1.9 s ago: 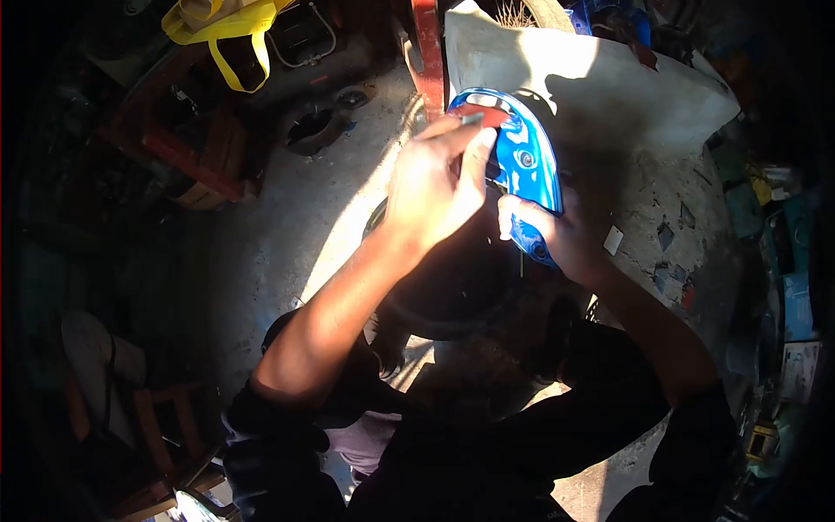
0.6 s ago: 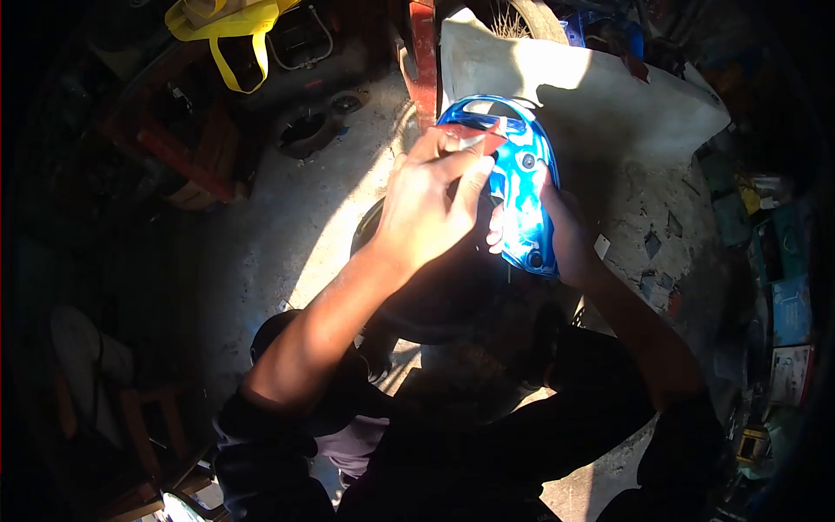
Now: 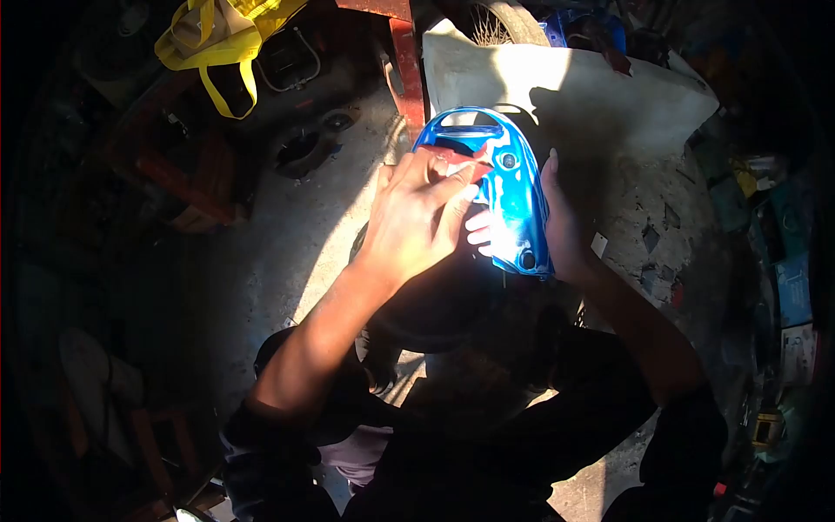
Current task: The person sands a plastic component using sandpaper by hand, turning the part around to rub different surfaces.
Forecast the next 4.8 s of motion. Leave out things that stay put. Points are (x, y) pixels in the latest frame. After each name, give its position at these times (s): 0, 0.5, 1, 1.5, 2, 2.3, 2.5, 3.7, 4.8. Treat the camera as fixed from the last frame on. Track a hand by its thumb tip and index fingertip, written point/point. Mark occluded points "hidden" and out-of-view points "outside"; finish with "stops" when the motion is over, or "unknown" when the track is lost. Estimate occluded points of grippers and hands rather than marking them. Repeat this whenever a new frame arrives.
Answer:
blue plastic cover panel: (498, 177) (500, 193) (499, 207) (490, 223) (482, 208) (484, 196) (499, 208) (501, 217) (487, 205)
red-brown sandpaper piece: (454, 162) (461, 174) (477, 176) (468, 177) (445, 147) (445, 144) (479, 173) (482, 181) (457, 161)
left hand: (468, 196)/(471, 175) (459, 210)/(478, 181) (478, 213)/(491, 184) (474, 210)/(477, 190) (456, 179)/(456, 165) (466, 191)/(464, 176) (483, 206)/(482, 190) (484, 220)/(486, 201) (463, 187)/(466, 184)
right hand: (548, 156)/(481, 173) (554, 152)/(466, 198) (551, 153)/(472, 207) (536, 154)/(456, 205) (515, 165)/(461, 208) (513, 167)/(483, 208) (521, 158)/(497, 217) (518, 158)/(489, 212) (512, 165)/(482, 228)

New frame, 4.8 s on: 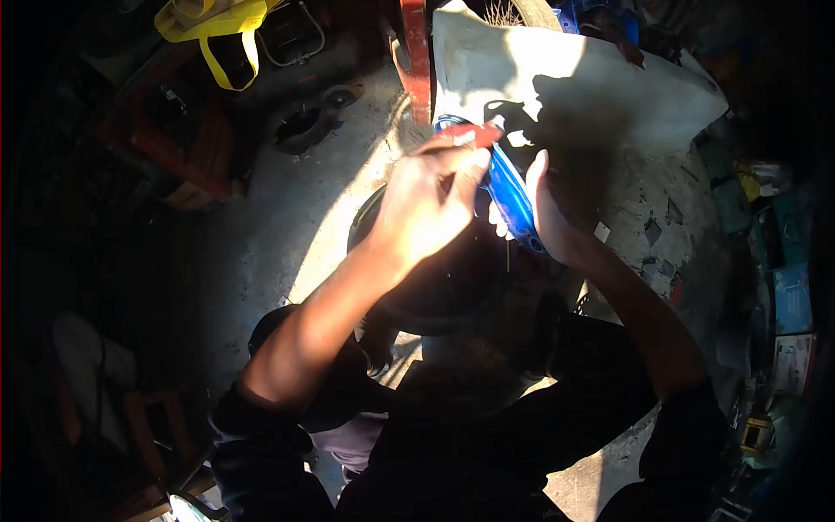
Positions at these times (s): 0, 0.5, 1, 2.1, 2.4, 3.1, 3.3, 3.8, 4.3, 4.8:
blue plastic cover panel: (501, 183) (480, 166) (480, 158) (492, 162) (496, 152) (500, 151) (509, 151) (512, 159) (475, 138) (467, 143)
red-brown sandpaper piece: (472, 134) (422, 99) (422, 86) (445, 120) (422, 103) (456, 112) (486, 132) (495, 127) (494, 158) (497, 151)
left hand: (479, 161)/(481, 159) (437, 114)/(439, 128) (432, 104)/(442, 129) (460, 140)/(452, 128) (439, 125)/(423, 122) (458, 125)/(450, 119) (482, 164)/(486, 128) (510, 169)/(508, 130) (428, 108)/(405, 108) (445, 123)/(460, 136)
right hand: (529, 143)/(494, 207) (493, 213)/(489, 212) (492, 202)/(487, 202) (530, 149)/(502, 177) (538, 139)/(506, 157) (546, 137)/(512, 149) (546, 137)/(507, 144) (547, 129)/(501, 154) (525, 145)/(500, 165) (510, 182)/(510, 146)

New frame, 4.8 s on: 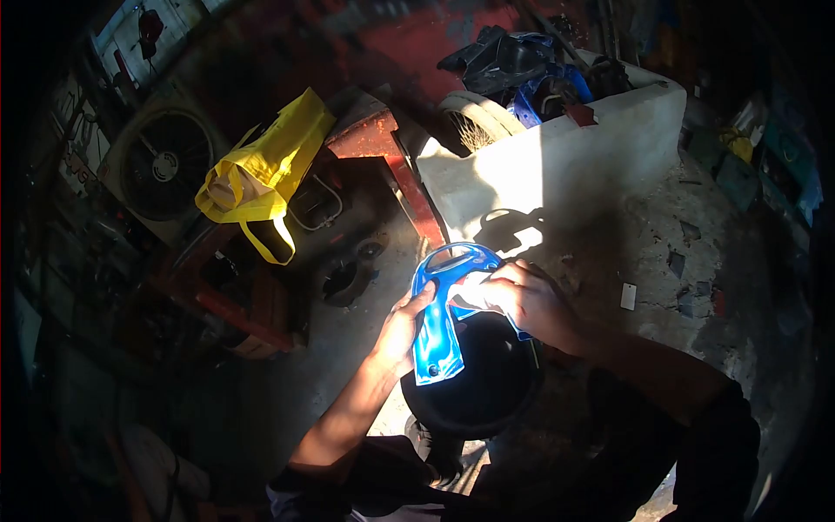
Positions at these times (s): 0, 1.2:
red-brown sandpaper piece: (472, 290) (473, 265)
left hand: (429, 283)/(447, 285) (427, 281)/(468, 290)
right hand: (490, 308)/(478, 283) (507, 279)/(485, 261)

